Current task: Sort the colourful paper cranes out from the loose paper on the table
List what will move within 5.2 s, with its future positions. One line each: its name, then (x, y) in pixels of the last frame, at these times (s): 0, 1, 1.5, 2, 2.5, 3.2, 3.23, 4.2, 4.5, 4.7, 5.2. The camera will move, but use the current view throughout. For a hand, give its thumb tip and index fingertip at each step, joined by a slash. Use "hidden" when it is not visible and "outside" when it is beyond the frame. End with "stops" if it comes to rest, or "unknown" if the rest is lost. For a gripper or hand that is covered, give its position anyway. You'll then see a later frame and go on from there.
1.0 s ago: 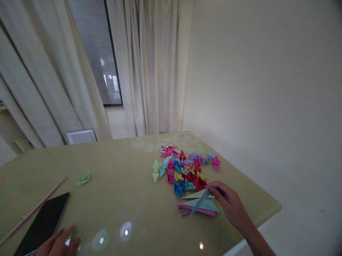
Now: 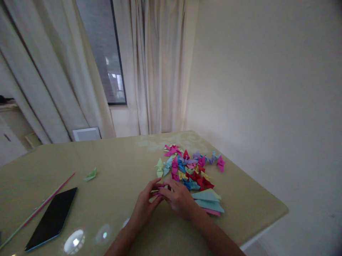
light pink paper crane: (161, 189) (190, 174) (213, 166) stops
light green paper crane: (91, 175) (100, 173) (99, 174) (158, 180) (166, 176) stops
left hand: (164, 195)/(162, 180) (104, 175)/(100, 175) (102, 173)/(99, 174) (161, 183)/(161, 179) (166, 185)/(163, 194) (168, 193)/(161, 206) (168, 193)/(161, 206) (169, 195)/(162, 208) stops
right hand: (161, 195)/(157, 192) (194, 178)/(190, 172) (213, 169)/(211, 164) (212, 167)/(210, 162) (215, 166)/(216, 169) (213, 167)/(220, 178) stops

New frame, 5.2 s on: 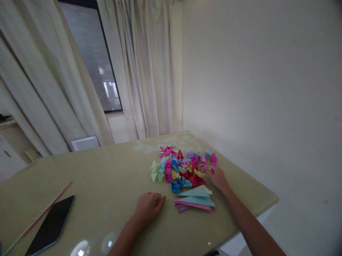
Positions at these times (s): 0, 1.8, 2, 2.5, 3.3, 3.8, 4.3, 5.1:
pile of colourful paper cranes: (182, 171) (182, 171) (182, 171) (182, 171) (182, 168) (182, 166) (173, 167) (165, 173)
stack of folded paper triangles: (196, 203) (196, 203) (196, 203) (196, 203) (187, 196) (202, 179) (198, 187) (200, 182)

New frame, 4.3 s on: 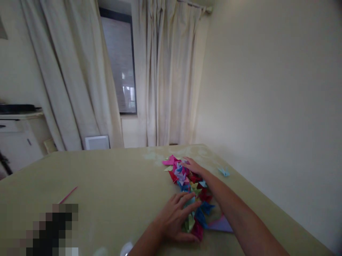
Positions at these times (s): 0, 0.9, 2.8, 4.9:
pile of colourful paper cranes: (188, 188) (176, 195) (167, 197) (175, 207)
right hand: (179, 163)/(181, 157) (224, 234)/(219, 197) unknown

